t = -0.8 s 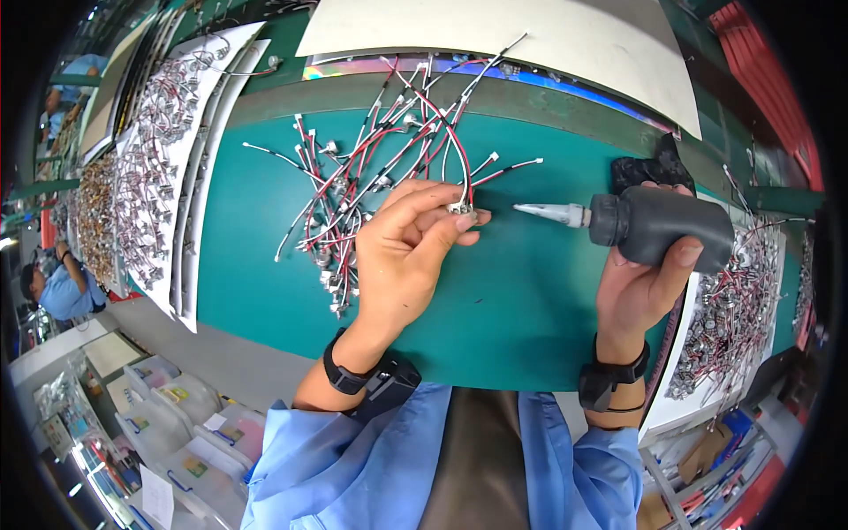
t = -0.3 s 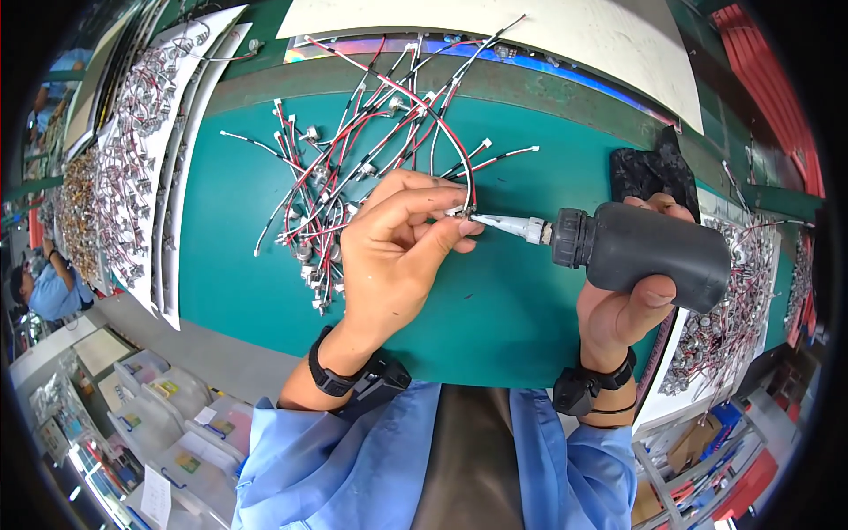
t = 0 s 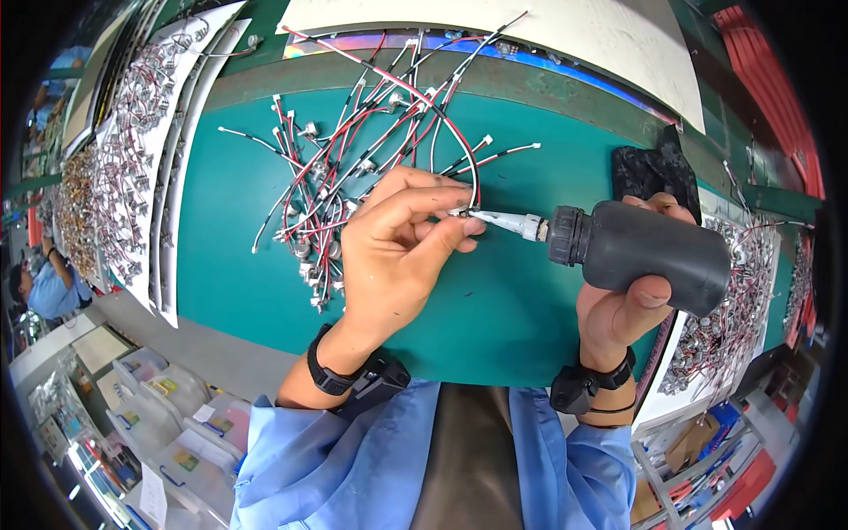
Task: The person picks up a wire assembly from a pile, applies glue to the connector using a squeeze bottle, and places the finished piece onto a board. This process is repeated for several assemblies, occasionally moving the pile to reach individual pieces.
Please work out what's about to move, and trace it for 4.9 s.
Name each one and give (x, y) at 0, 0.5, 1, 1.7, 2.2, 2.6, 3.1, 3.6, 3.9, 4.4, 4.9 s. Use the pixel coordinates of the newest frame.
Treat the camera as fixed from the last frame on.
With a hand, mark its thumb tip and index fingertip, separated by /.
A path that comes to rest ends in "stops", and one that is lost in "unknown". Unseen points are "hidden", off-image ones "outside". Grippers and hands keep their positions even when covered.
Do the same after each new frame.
black squeeze glue bottle: (639, 252) (640, 251) (639, 249) (641, 247) (644, 189) (660, 188) (675, 190) (691, 188) (678, 182) (678, 182) (690, 186)
red, white and black wire assembly: (465, 147) (463, 147) (462, 148) (462, 146) (443, 138) hidden outside outside outside outside outside
red, white and black wire assembly: hidden hidden hidden hidden hidden hidden hidden hidden hidden (296, 194) (209, 170)
left hand: (458, 221)/(467, 195) (456, 222)/(465, 196) (459, 223)/(465, 196) (456, 222)/(464, 196) (443, 221)/(448, 190) outside outside (274, 70)/(265, 53) (264, 250)/(256, 235) (295, 226)/(285, 207) (225, 225)/(226, 202)
right hand: (657, 296)/(672, 191) (656, 295)/(677, 192) (652, 292)/(673, 191) (654, 286)/(678, 195) (646, 188)/(661, 160) (672, 184)/(677, 165) (686, 184)/(683, 172) (718, 186)/(700, 184) (710, 179)/(691, 181) (708, 173)/(690, 177) (718, 185)/(698, 188)

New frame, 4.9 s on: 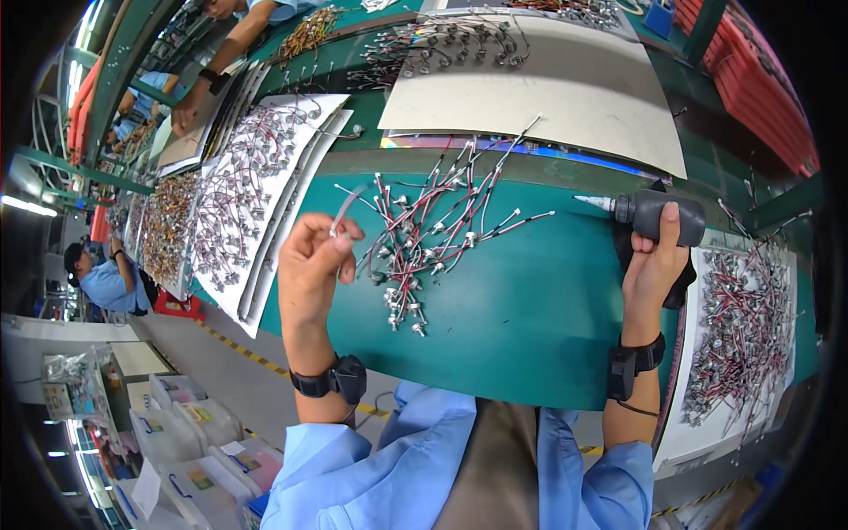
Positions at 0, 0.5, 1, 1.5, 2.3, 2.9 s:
black squeeze glue bottle: (656, 216) (647, 244) (635, 259) stops
red, white and black wire assembly: (346, 205) (507, 179) (515, 191) (518, 192) (518, 194) hidden
left hand: (351, 240)/(351, 229) (507, 229)/(512, 214) (513, 243)/(521, 226) stops
right hand: (676, 207)/(664, 216) (672, 249)/(664, 212) (648, 280)/(662, 222) stops

